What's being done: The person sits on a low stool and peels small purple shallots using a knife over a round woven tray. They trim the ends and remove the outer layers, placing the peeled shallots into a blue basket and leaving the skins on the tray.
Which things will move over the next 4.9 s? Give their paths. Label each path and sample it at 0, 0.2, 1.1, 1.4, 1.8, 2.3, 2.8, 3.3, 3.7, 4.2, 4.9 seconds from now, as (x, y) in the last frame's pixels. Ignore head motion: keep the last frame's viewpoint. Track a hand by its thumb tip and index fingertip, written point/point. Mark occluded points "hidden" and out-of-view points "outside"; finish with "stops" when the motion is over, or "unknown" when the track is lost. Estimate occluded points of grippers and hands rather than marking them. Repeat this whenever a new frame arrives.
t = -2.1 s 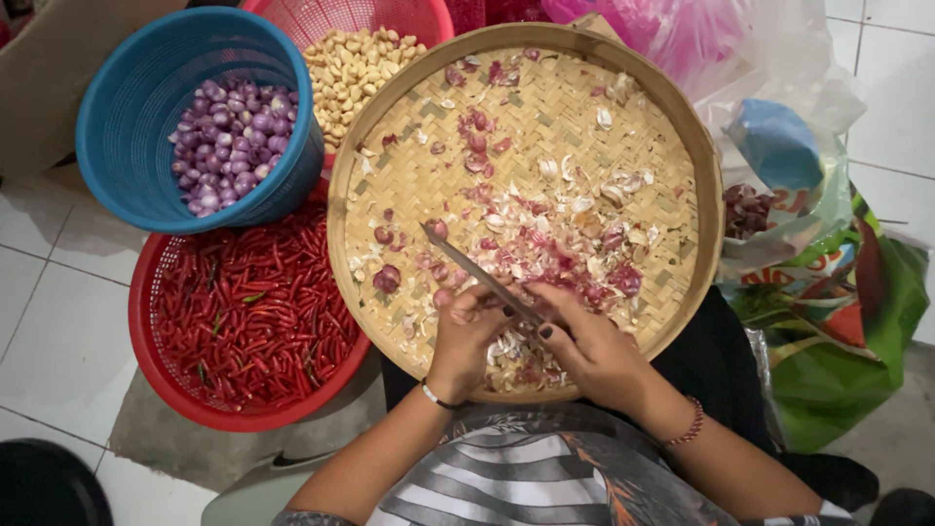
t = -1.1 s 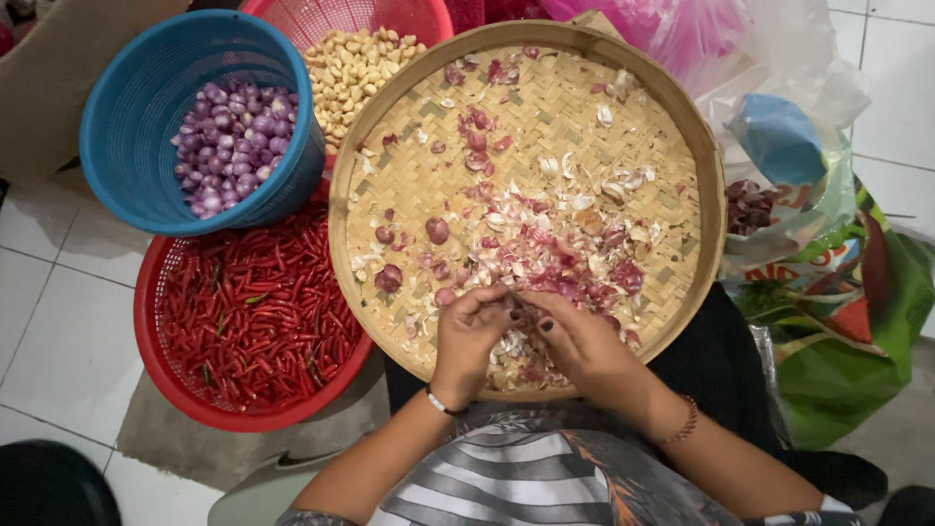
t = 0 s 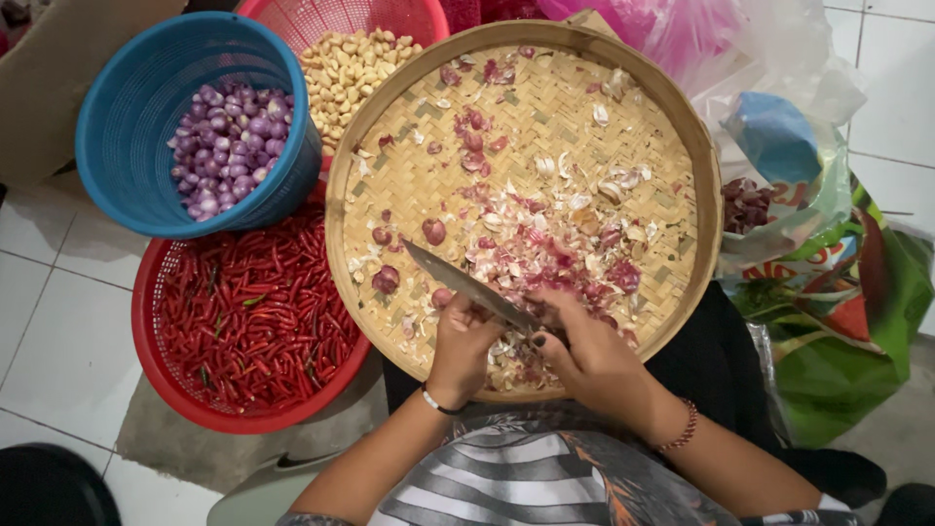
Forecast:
kitchen knife: (488, 298) (487, 299) (510, 280) (538, 254) (485, 306) (496, 295) (504, 291) (490, 298) (516, 279) (533, 265) (509, 281)
right hand: (542, 338)/(535, 297) (538, 338)/(530, 297) (554, 325)/(533, 301) (570, 304)/(550, 281) (540, 343)/(535, 300) (543, 335)/(527, 304) (550, 335)/(533, 301) (543, 338)/(526, 303) (558, 323)/(531, 300) (563, 315)/(545, 284) (552, 325)/(530, 302)

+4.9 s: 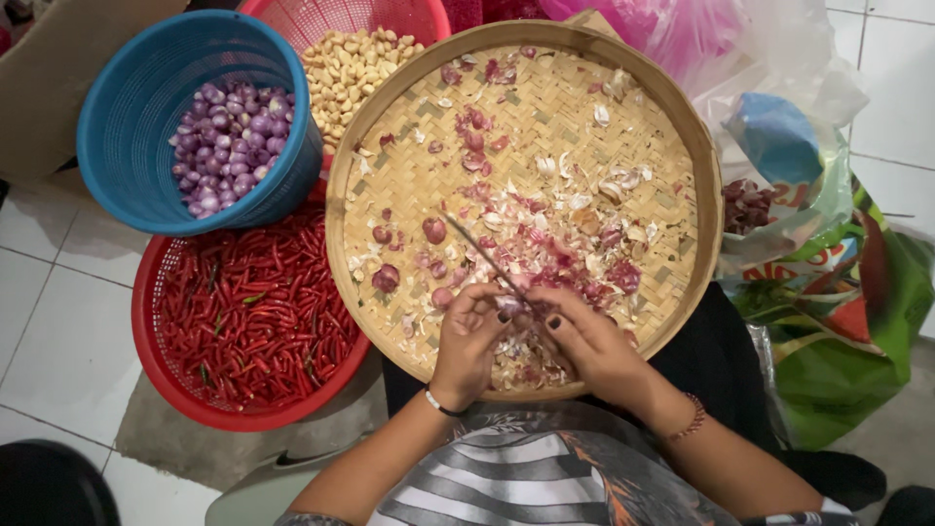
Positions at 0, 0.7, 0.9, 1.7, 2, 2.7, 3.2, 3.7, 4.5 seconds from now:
kitchen knife: (507, 279) (484, 302) (484, 298) (507, 282) (498, 292) (483, 305) (501, 287) (523, 286) (530, 270)
left hand: (504, 314)/(501, 295) (502, 316)/(495, 292) (507, 318)/(500, 300) (503, 313)/(504, 292) (497, 299)/(509, 281) (509, 312)/(513, 276) (509, 313)/(519, 283) (513, 317)/(519, 287) (506, 319)/(509, 296)
right hand: (550, 323)/(528, 300) (535, 340)/(532, 298) (538, 339)/(532, 302) (553, 326)/(541, 304) (550, 334)/(532, 295) (537, 341)/(531, 292) (550, 325)/(533, 289) (573, 322)/(564, 293) (575, 314)/(554, 287)

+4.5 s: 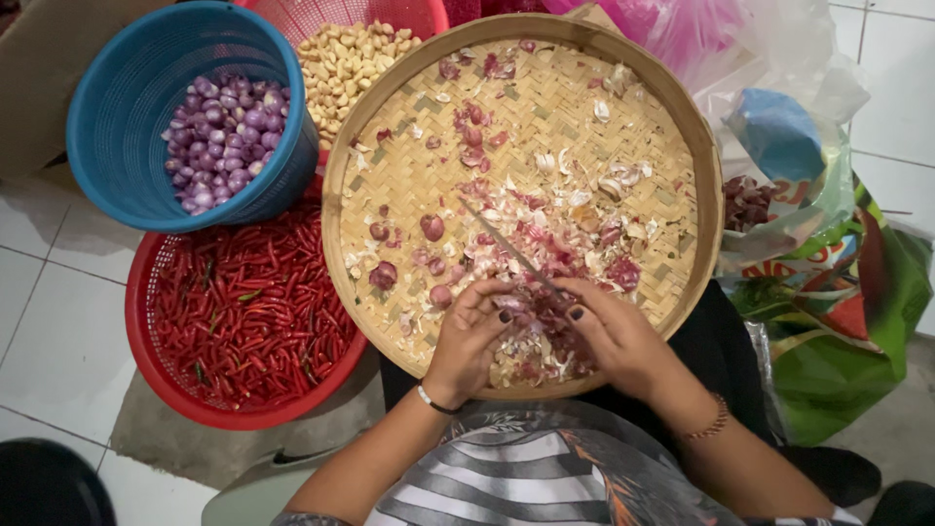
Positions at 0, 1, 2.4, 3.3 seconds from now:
kitchen knife: (529, 266) (481, 302) (522, 275) (522, 280)
right hand: (574, 311)/(553, 284) (543, 344)/(534, 300) (559, 319)/(533, 299) (556, 328)/(537, 301)

